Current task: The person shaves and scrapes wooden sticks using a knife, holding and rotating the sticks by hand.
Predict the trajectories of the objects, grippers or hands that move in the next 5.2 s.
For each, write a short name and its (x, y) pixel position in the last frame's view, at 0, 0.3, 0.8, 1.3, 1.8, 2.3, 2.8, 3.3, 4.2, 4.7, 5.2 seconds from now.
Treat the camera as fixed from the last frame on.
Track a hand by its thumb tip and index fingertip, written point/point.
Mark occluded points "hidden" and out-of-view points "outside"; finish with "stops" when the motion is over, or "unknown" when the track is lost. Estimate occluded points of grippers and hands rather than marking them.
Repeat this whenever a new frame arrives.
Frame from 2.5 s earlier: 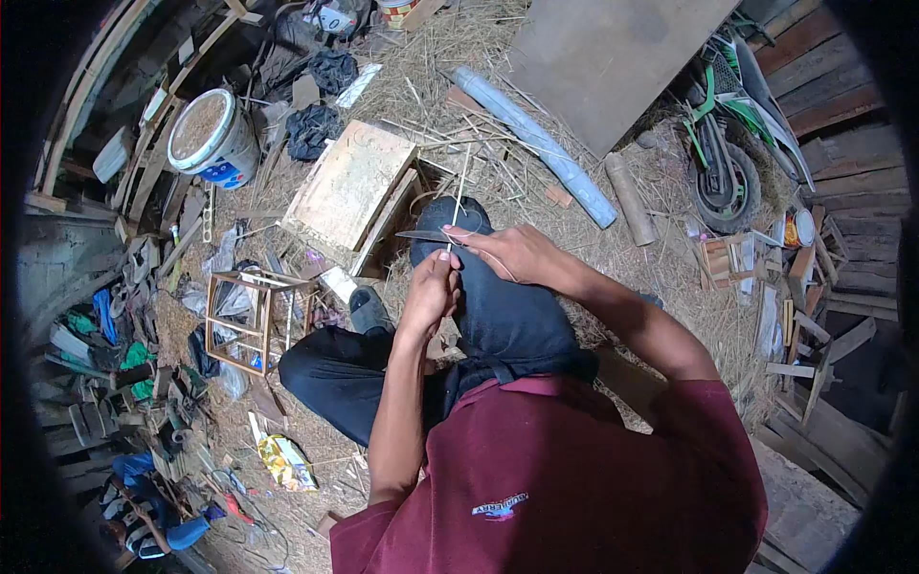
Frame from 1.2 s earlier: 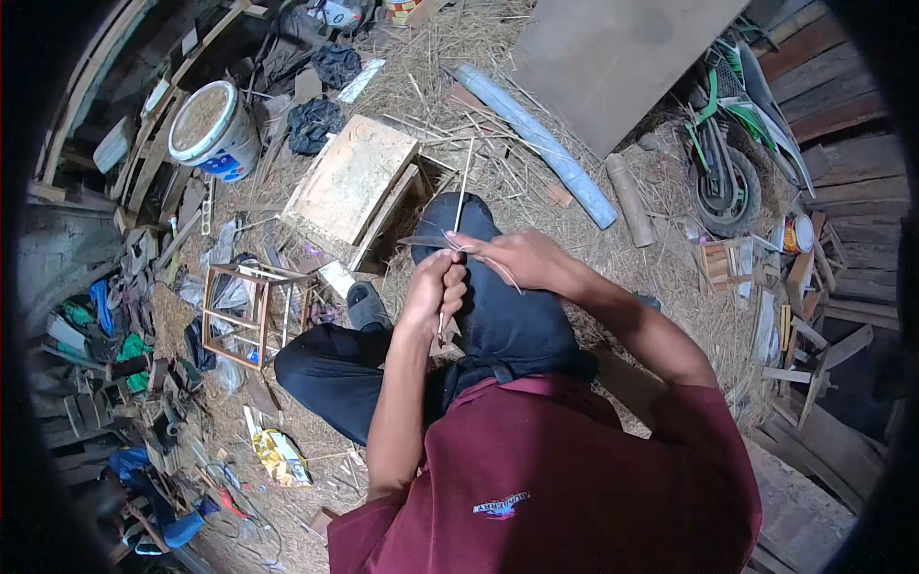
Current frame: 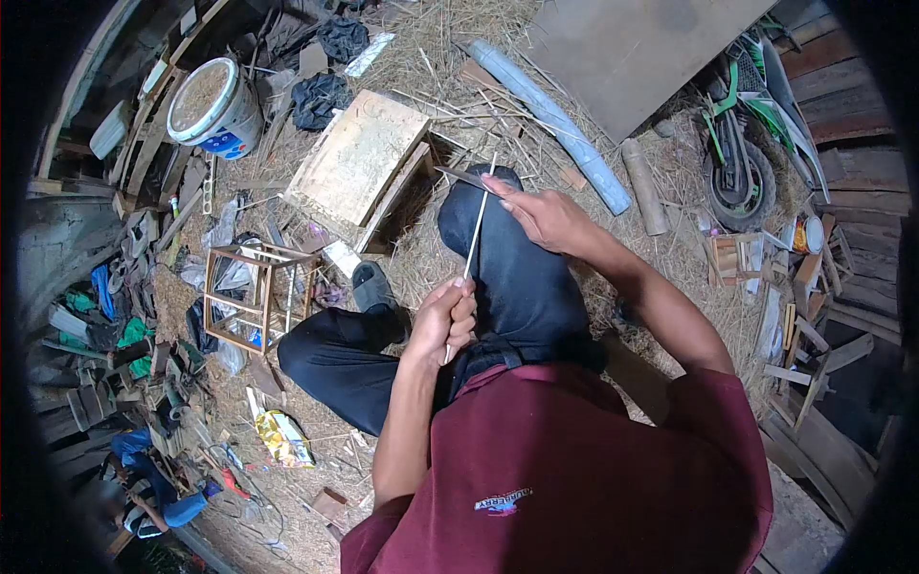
thin wooden stick: (472, 250) (480, 200) (483, 239) (473, 201) (463, 277) (470, 229) (462, 272) (452, 262) (475, 256) (454, 295) (481, 228)
knife: (481, 184) (471, 208) (492, 182) (470, 215) (492, 202) (485, 219) (501, 204) (525, 192) (511, 200) stops
left hand: (460, 281)/(465, 292) (474, 224)/(482, 234) (469, 268)/(478, 282) (463, 221)/(473, 239) (451, 303)/(454, 324) (463, 240)/(474, 259) (451, 290)/(459, 314) (447, 285)/(460, 296) (467, 287)/(472, 305) (441, 321)/(450, 343) (473, 244)/(488, 265)
right hand: (509, 209)/(487, 175) (508, 227)/(479, 199) (521, 209)/(500, 178) (506, 231)/(477, 201) (522, 223)/(499, 193) (521, 243)/(497, 213) (534, 230)/(512, 199) (538, 211)/(538, 196) (526, 216)/(544, 219) (532, 210)/(551, 211) (525, 222)/(541, 222)

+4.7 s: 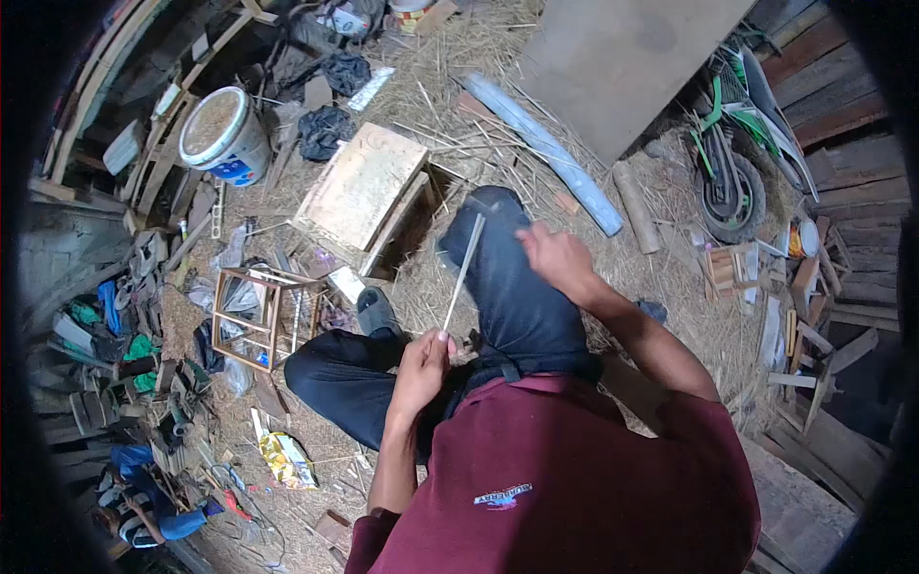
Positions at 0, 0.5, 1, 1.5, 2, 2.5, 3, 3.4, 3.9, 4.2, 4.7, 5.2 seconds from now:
thin wooden stick: (451, 307) (474, 246) (465, 246) (469, 272) (453, 296) (469, 227) (452, 308) (445, 261) (469, 247) (454, 305) (475, 222) (467, 270)
knife: (504, 220) (501, 223) (478, 242) (495, 235) (513, 221) (484, 237) (499, 219) (500, 236) (486, 233) (504, 215) (488, 238) (501, 225)
left hand: (439, 331)/(447, 352) (468, 261)/(481, 279) (461, 258)/(469, 277) (460, 299)/(468, 320) (444, 316)/(449, 343) (465, 240)/(476, 259) (437, 337)/(444, 361) (441, 276)/(453, 288) (461, 268)/(470, 282) (442, 333)/(448, 350) (469, 236)/(474, 247) (458, 300)/(464, 310)
right hand: (522, 229)/(539, 230) (513, 239)/(529, 240) (491, 252)/(510, 250) (504, 244)/(525, 243) (528, 231)/(543, 239) (495, 246)/(515, 245) (512, 229)/(529, 236) (508, 249)/(526, 252) (499, 242)/(520, 245) (518, 228)/(535, 236) (502, 249)/(521, 249) (513, 237)/(536, 242)

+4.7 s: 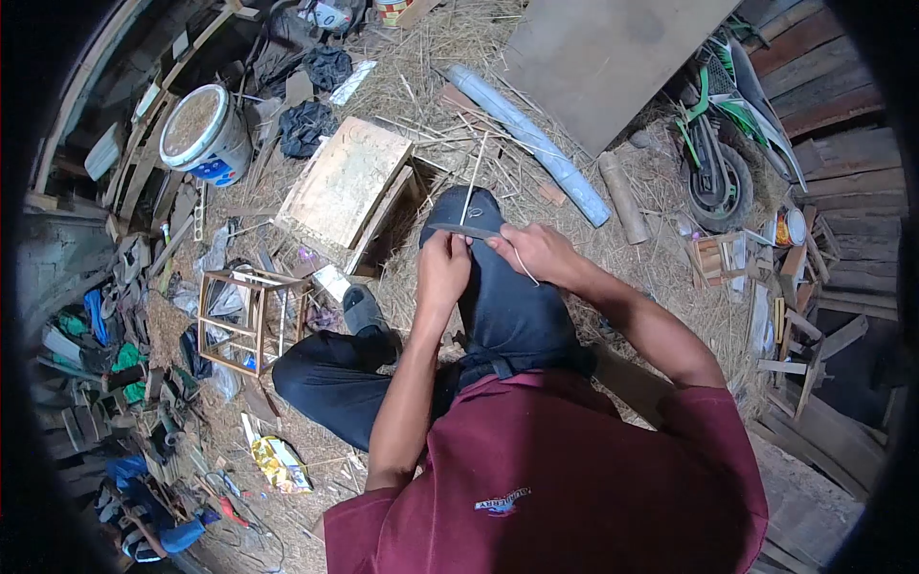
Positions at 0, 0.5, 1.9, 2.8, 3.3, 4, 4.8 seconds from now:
thin wooden stick: (464, 217) (456, 265) (422, 305) (462, 288) (465, 235) (452, 299) (473, 231)
knife: (477, 232) (490, 219) (507, 201) (500, 203) (483, 223) (490, 212) (480, 224)
left hand: (457, 231)/(463, 242) (448, 297)/(455, 308) (412, 335)/(420, 344) (450, 316)/(457, 333) (458, 252)/(472, 262) (442, 316)/(443, 331) (463, 259)/(470, 268)
right hand: (492, 243)/(511, 242) (503, 231)/(526, 235) (520, 214)/(534, 227) (512, 215)/(529, 226) (496, 234)/(514, 241) (506, 219)/(527, 229) (490, 234)/(514, 234)

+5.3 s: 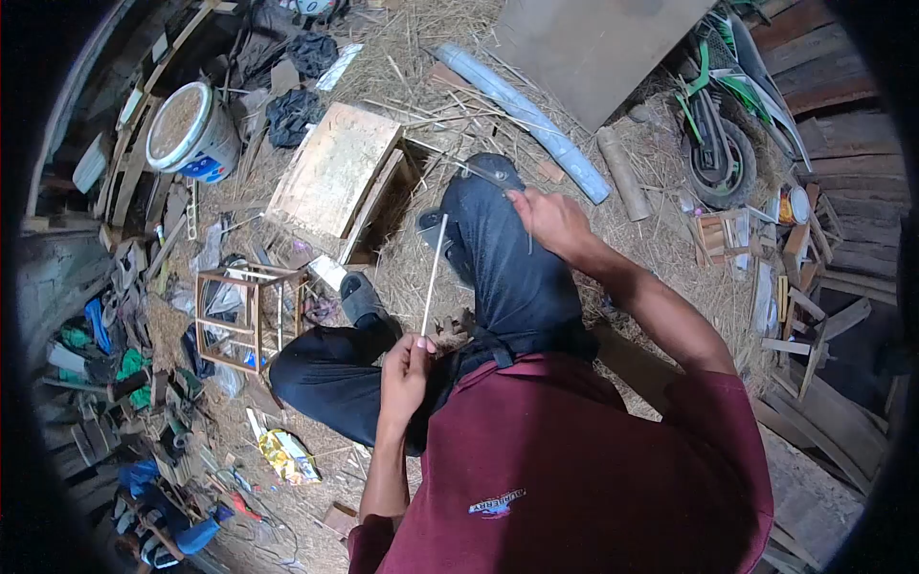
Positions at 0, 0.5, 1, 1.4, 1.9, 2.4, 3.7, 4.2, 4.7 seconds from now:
thin wooden stick: (427, 306) (462, 210) (435, 298) (462, 209) (450, 275) (457, 220) (473, 213) (425, 274) (472, 204)
knife: (497, 181) (463, 219) (491, 185) (469, 216) (485, 191) (475, 209) (478, 203) (506, 184) (476, 208)
left hand: (423, 339)/(433, 352) (455, 226)/(457, 235) (425, 333)/(432, 344) (454, 230)/(458, 240) (444, 294)/(452, 300) (453, 242)/(459, 251) (468, 234)/(473, 245) (414, 317)/(422, 322) (464, 229)/(468, 234)
right hand: (511, 196)/(531, 205) (478, 227)/(503, 226) (505, 199)/(526, 210) (488, 226)/(511, 228) (501, 202)/(523, 213) (491, 220)/(513, 227) (493, 214)/(515, 221) (522, 199)/(539, 210) (491, 222)/(515, 223)

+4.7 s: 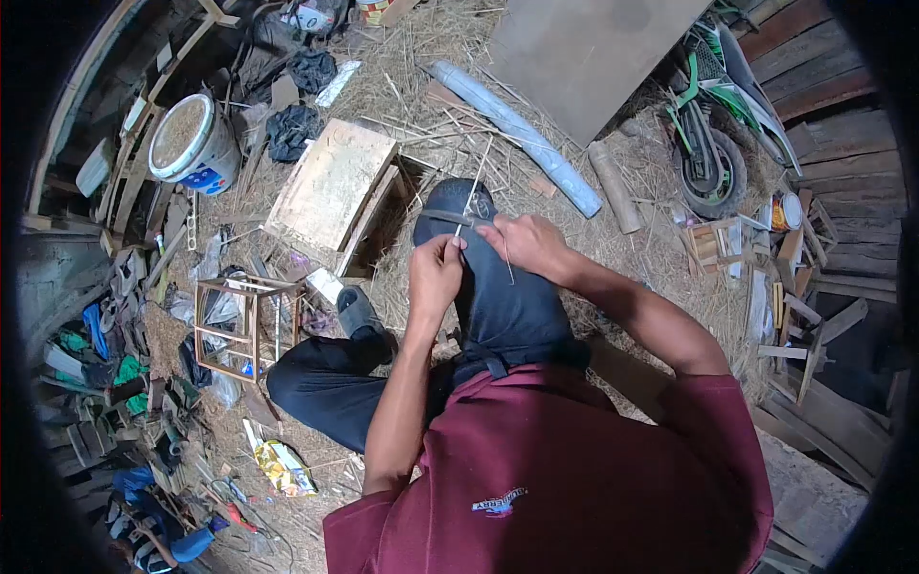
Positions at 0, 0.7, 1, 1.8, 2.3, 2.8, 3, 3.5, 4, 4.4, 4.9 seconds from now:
thin wooden stick: (462, 217) (427, 306) (441, 251) (423, 293) (465, 226) (431, 276) (459, 219) (459, 252) (427, 300) (462, 222) (424, 304)
knife: (467, 221) (492, 199) (477, 218) (495, 202) (473, 209) (493, 204) (471, 223) (479, 217) (499, 196) (468, 220) (497, 192)
left hand: (455, 241)/(459, 246) (420, 336)/(433, 346) (434, 278)/(445, 288) (414, 326)/(424, 333) (454, 260)/(454, 259) (420, 310)/(428, 316) (454, 240)/(461, 247) (450, 285)/(459, 292) (419, 338)/(428, 343) (453, 245)/(452, 249) (413, 335)/(416, 334)
right hand: (480, 234)/(504, 235) (505, 210)/(523, 222) (490, 231)/(510, 238) (508, 215)/(524, 227) (488, 221)/(510, 231) (505, 216)/(522, 229) (486, 233)/(506, 240) (494, 228)/(516, 228) (514, 208)/(529, 216) (483, 230)/(507, 231) (511, 207)/(529, 216)

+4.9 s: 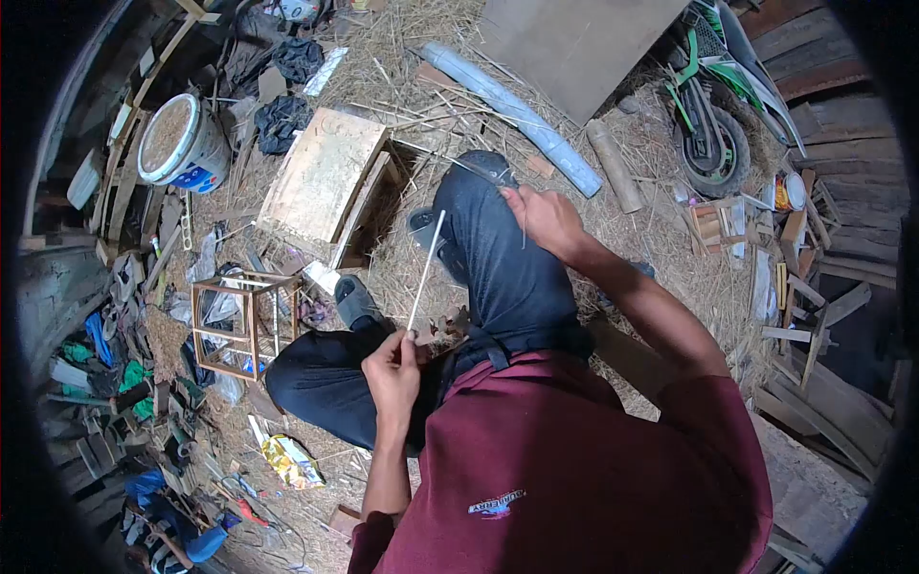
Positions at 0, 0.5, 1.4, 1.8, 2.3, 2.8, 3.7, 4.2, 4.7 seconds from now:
thin wooden stick: (418, 297) (455, 208) (459, 198) (451, 252) (453, 198) (450, 239) (451, 224) (421, 293) (448, 212)
knife: (491, 177) (464, 200) (465, 202) (483, 186) (463, 209) (475, 198) (466, 199) (492, 178) (459, 205)
left hand: (408, 330)/(411, 327) (443, 243)/(440, 241) (451, 220)/(452, 228) (433, 302)/(433, 302) (444, 215)/(440, 213) (433, 288)/(433, 279) (442, 260)/(440, 256) (408, 339)/(405, 331) (439, 241)/(438, 239)
right hand: (506, 192)/(525, 200) (481, 211)/(505, 215) (481, 213)/(506, 215) (497, 199)/(519, 206) (479, 219)/(503, 219) (491, 208)/(518, 211) (481, 210)/(509, 213) (505, 191)/(527, 200) (474, 219)/(500, 219)

